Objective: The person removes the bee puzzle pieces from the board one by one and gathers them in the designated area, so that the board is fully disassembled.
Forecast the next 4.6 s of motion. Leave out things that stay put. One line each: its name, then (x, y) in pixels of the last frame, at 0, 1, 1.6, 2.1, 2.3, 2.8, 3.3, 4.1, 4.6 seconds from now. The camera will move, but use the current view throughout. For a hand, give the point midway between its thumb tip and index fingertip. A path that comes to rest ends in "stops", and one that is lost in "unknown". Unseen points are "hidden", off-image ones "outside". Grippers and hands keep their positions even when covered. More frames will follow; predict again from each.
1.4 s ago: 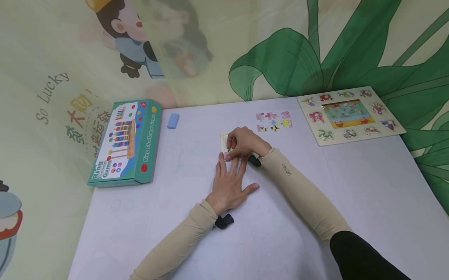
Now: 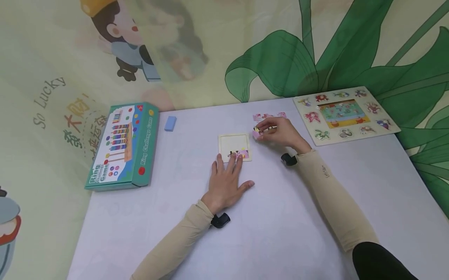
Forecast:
pink and black bee puzzle edge piece: (235, 154) (235, 154) (235, 154) (235, 154) (233, 155) (233, 154) (233, 155) (232, 150) (234, 145)
right hand: (258, 133) (264, 141) (253, 140) (233, 152) (232, 154) (231, 154) (231, 155) (231, 151) (232, 143)

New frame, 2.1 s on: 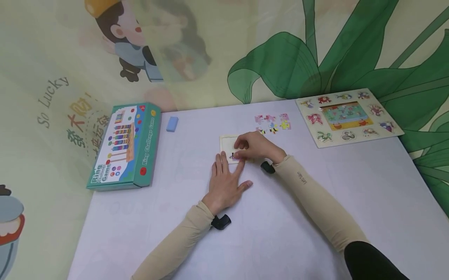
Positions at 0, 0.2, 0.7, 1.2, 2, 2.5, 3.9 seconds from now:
pink and black bee puzzle edge piece: (234, 156) (235, 156) (235, 155) (235, 156) (234, 151) (236, 146) (276, 140)
right hand: (235, 153) (234, 156) (233, 155) (233, 156) (232, 152) (234, 144) (276, 139)

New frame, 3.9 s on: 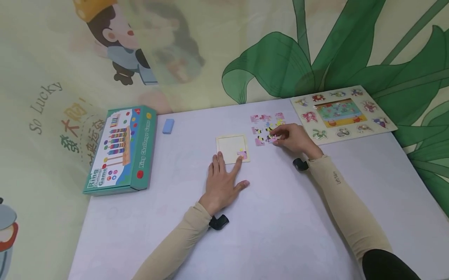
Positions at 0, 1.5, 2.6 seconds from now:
right hand: (272, 139) (239, 155) (242, 155)

